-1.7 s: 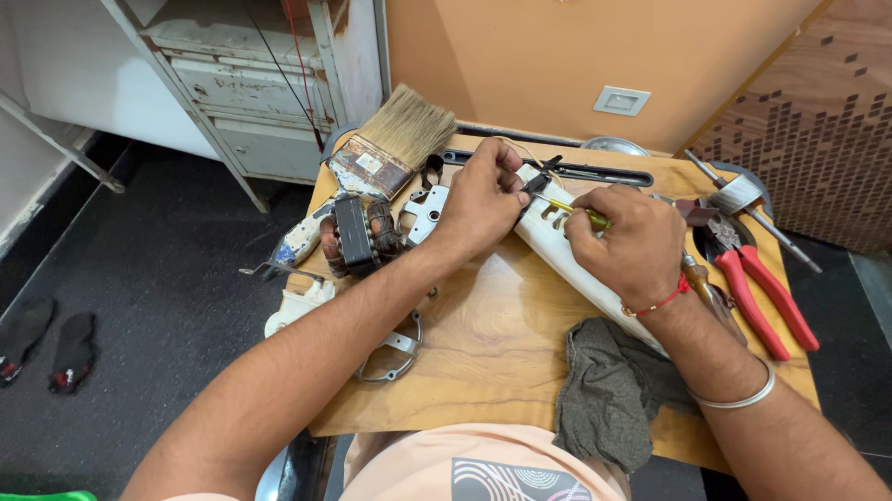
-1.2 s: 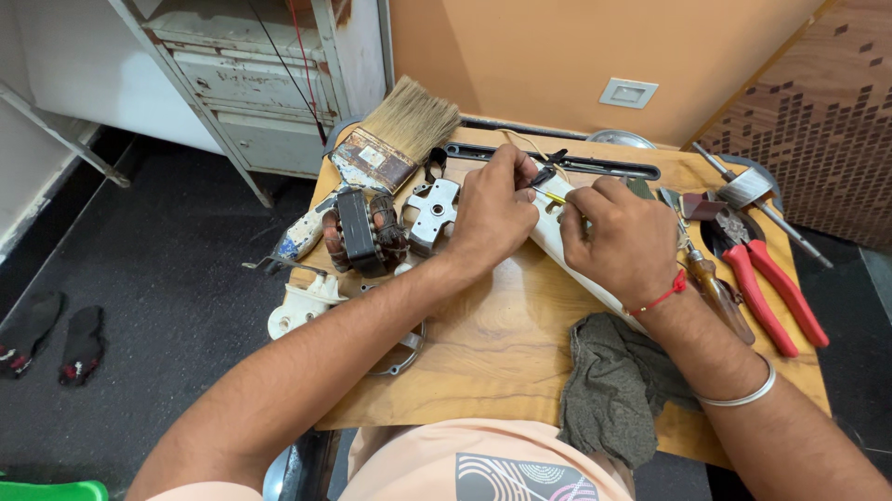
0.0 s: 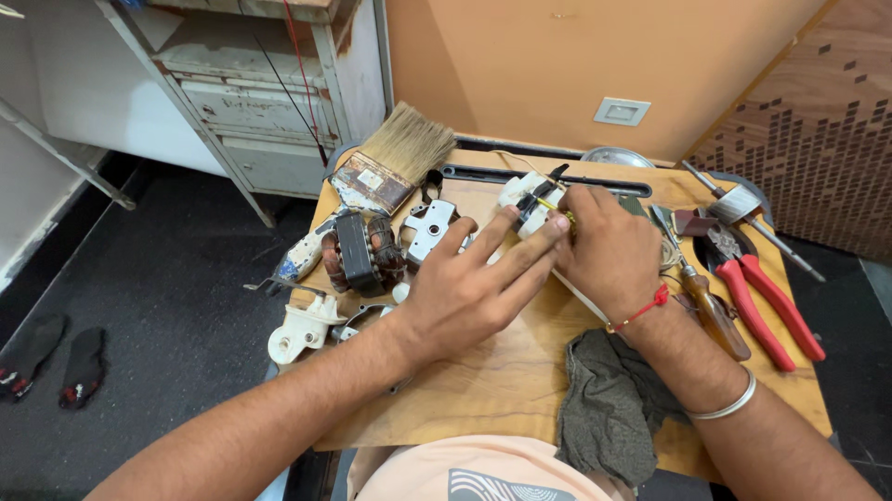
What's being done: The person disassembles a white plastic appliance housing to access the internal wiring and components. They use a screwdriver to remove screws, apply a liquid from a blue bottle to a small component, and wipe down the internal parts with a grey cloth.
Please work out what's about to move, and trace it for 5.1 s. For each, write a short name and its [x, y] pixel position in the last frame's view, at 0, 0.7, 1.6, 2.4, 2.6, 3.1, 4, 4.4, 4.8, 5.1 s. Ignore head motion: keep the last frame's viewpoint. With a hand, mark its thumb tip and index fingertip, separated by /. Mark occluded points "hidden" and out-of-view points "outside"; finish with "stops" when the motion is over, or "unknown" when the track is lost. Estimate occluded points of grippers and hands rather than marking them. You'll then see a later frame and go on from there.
yellow screwdriver: [555, 210] [664, 194] [686, 216] [674, 220] [611, 210] [582, 217] [556, 215] [550, 209] [567, 183] [574, 208]
white slotted housing cover: [563, 267] [602, 270] [581, 243] [581, 243] [581, 243] [599, 271] [594, 282] [585, 281] [596, 272] [598, 273]
left hand: [526, 277]/[542, 251] [541, 289]/[573, 257] [554, 316]/[574, 297] [543, 313]/[569, 298] [524, 271]/[525, 249] [530, 214]/[520, 203] [523, 212]/[516, 208] [523, 214]/[514, 208] [530, 214]/[519, 207] [533, 208]/[521, 200]
right hand: [555, 222]/[569, 211] [618, 220]/[598, 215] [628, 268]/[603, 269] [621, 277]/[594, 271] [628, 226]/[629, 202] [587, 223]/[588, 209] [567, 233]/[579, 212] [560, 225]/[573, 211] [578, 190]/[592, 185] [579, 208]/[587, 207]

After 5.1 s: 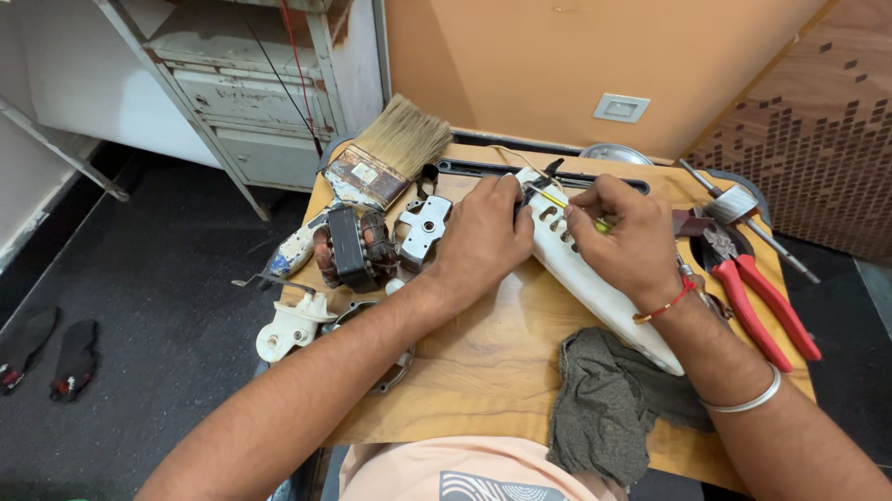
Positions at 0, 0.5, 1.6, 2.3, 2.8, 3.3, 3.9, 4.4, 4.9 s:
yellow screwdriver: [569, 209] [571, 215] [575, 205] [574, 192] [585, 179] [616, 170] [634, 184] [607, 195] [726, 216]
white slotted housing cover: [592, 276] [584, 273] [585, 275] [592, 275] [589, 255] [622, 247] [648, 264] [627, 264] [595, 269]
white housing back half: hidden hidden hidden hidden hidden [606, 269] [624, 282] [600, 278] hidden
black tape strip: [538, 184] [536, 183] [516, 211] [526, 195] [551, 171] [552, 186] [535, 197] [589, 145] [564, 155]
left hand: [527, 208]/[515, 199] [519, 198]/[511, 193] [516, 199]/[510, 201] [521, 165]/[491, 175] [531, 186]/[518, 227] [541, 177]/[533, 220] [532, 197]/[530, 228] [542, 169]/[574, 199] [539, 199]/[548, 210]
right hand: [574, 208]/[582, 208] [569, 215]/[577, 214] [569, 207]/[577, 192] [535, 254]/[593, 206] [543, 242]/[607, 193] [571, 226]/[609, 161] [592, 231]/[600, 205] [573, 214]/[601, 194] [698, 231]/[725, 222]

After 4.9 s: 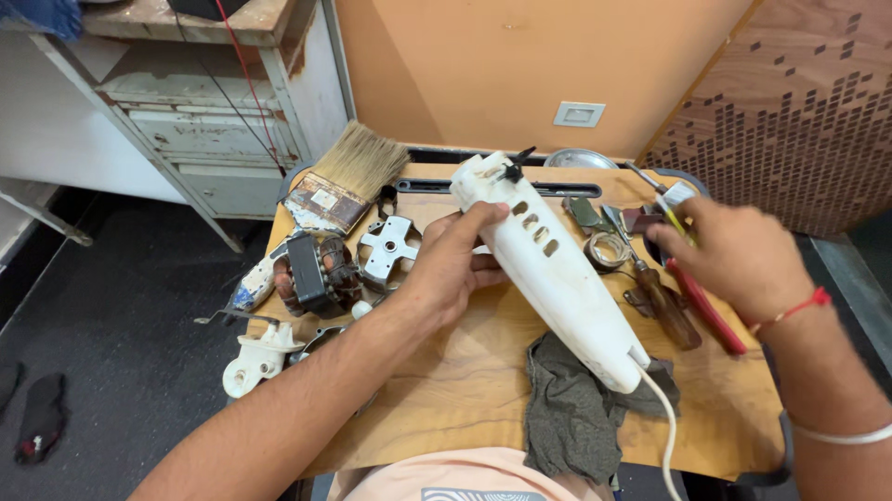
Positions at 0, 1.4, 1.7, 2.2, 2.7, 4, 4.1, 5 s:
yellow screwdriver: [672, 216] hidden hidden [674, 283] stops
white slotted housing cover: [555, 274] [552, 276] [554, 275] [558, 244] [580, 262] [544, 261] stops
black tape strip: [516, 167] [541, 153] [542, 141] [484, 99] hidden [853, 307] [863, 318] [562, 114]
left hand: [496, 210]/[509, 219] [513, 245]/[514, 193] [516, 251]/[534, 185] [544, 226]/[556, 173] [566, 165]/[535, 151] [504, 219]/[506, 214] [500, 223]/[500, 220] [500, 239]/[440, 198]
right hand: [653, 231]/[677, 220] [560, 118]/[550, 158] [551, 105]/[543, 135] [455, 65]/[470, 87] [402, 99]/[425, 102] [818, 309]/[818, 298] [811, 311]/[815, 306] [580, 146]/[571, 121]

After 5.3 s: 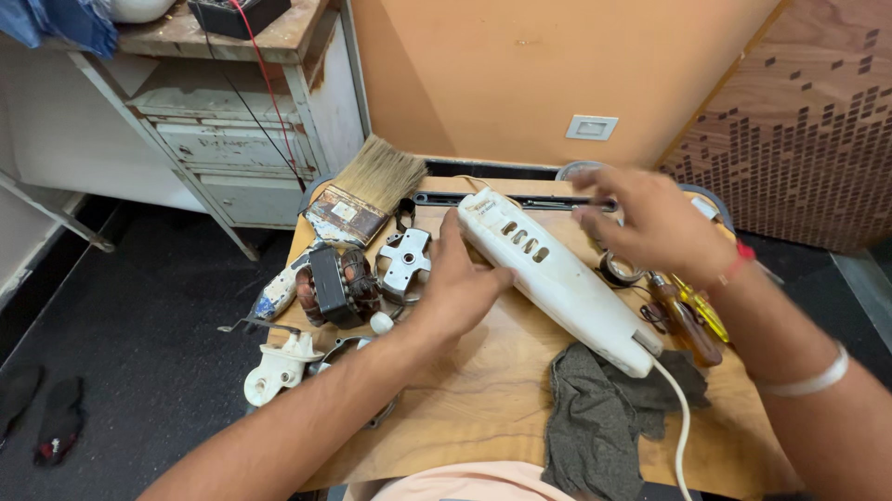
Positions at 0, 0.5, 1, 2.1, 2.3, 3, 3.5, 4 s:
white slotted housing cover: [560, 280] [563, 267] [554, 247] [722, 261] [630, 267] [593, 286] stops
white housing back half: [551, 294] [550, 283] [533, 280] [502, 263] [509, 274] [529, 291] [526, 293] [512, 304]
push-button switch assembly with cord: hidden hidden [506, 217] [464, 205] [475, 211] [519, 228] [552, 221] [629, 208]
left hand: [511, 272]/[458, 205] [516, 270]/[464, 203] [529, 249]/[525, 230] [474, 229]/[484, 218] [477, 229]/[493, 225] [509, 248]/[513, 233] [516, 240]/[516, 235] [495, 270]/[462, 191]
right hand: [577, 218]/[580, 183] [552, 295]/[576, 225] [564, 284]/[554, 229] [719, 264]/[709, 241] [650, 259]/[646, 233] [580, 342]/[582, 310] [679, 269]/[680, 265] [738, 269]/[734, 262]

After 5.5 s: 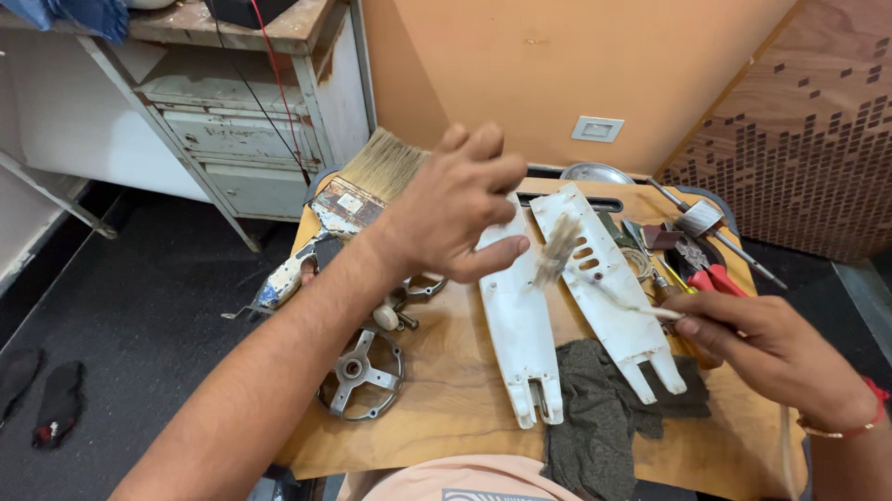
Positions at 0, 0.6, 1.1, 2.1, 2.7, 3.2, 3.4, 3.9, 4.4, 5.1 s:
push-button switch assembly with cord: [557, 252] [546, 280] [532, 270] [538, 257] [548, 271] [551, 272] [542, 264] [544, 268] [534, 256] [522, 268]
left hand: [519, 249]/[480, 225] [539, 322]/[539, 240] [534, 304]/[539, 242] [534, 278]/[535, 264] [543, 285]/[545, 280] [542, 281]/[556, 261] [525, 264]/[544, 237] [525, 270]/[540, 250] [516, 257]/[528, 232] [530, 211]/[518, 238]
right hand: [684, 324]/[667, 310] [679, 312]/[664, 319] [663, 319]/[650, 298] [560, 282]/[565, 241] [562, 244]/[509, 242] [584, 231]/[507, 239] [583, 245]/[513, 234] [570, 252]/[517, 235] [568, 257]/[513, 232] [525, 270]/[497, 239]

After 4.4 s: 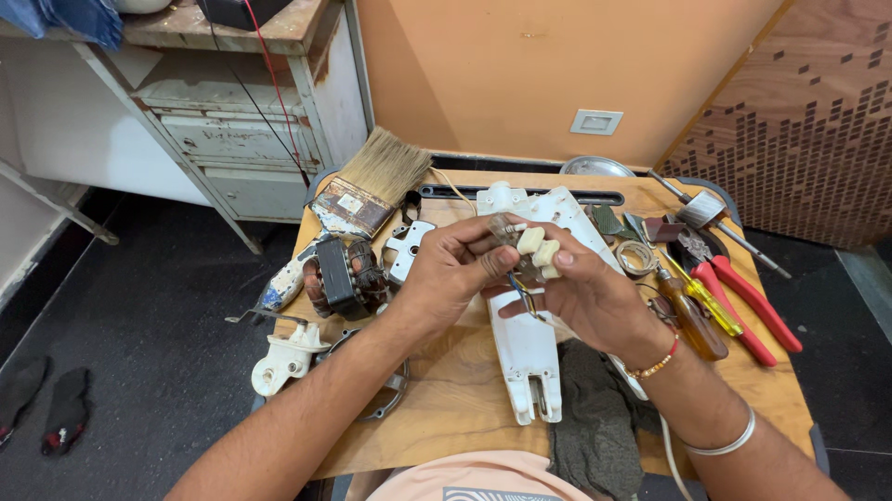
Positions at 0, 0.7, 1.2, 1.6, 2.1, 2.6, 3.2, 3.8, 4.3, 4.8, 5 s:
push-button switch assembly with cord: [530, 250] [518, 263] [508, 260] [508, 266] [511, 266] [500, 262] [493, 248] [513, 256] [520, 262] [524, 265] [518, 251]
left hand: [512, 252]/[524, 226] [524, 206]/[513, 233] [511, 217]/[505, 239] [503, 218]/[497, 233] [513, 220]/[492, 232] [482, 220]/[483, 237] [474, 205]/[479, 220] [509, 224]/[491, 220] [523, 224]/[516, 227] [533, 216]/[524, 232] [544, 222]/[521, 243]
right hand: [564, 251]/[509, 227] [521, 264]/[493, 234] [511, 278]/[495, 247] [528, 277]/[492, 235] [519, 282]/[492, 239] [513, 282]/[492, 229] [497, 289]/[489, 272] [547, 251]/[545, 231] [545, 265]/[537, 247] [548, 269]/[542, 249] [533, 275]/[532, 234]

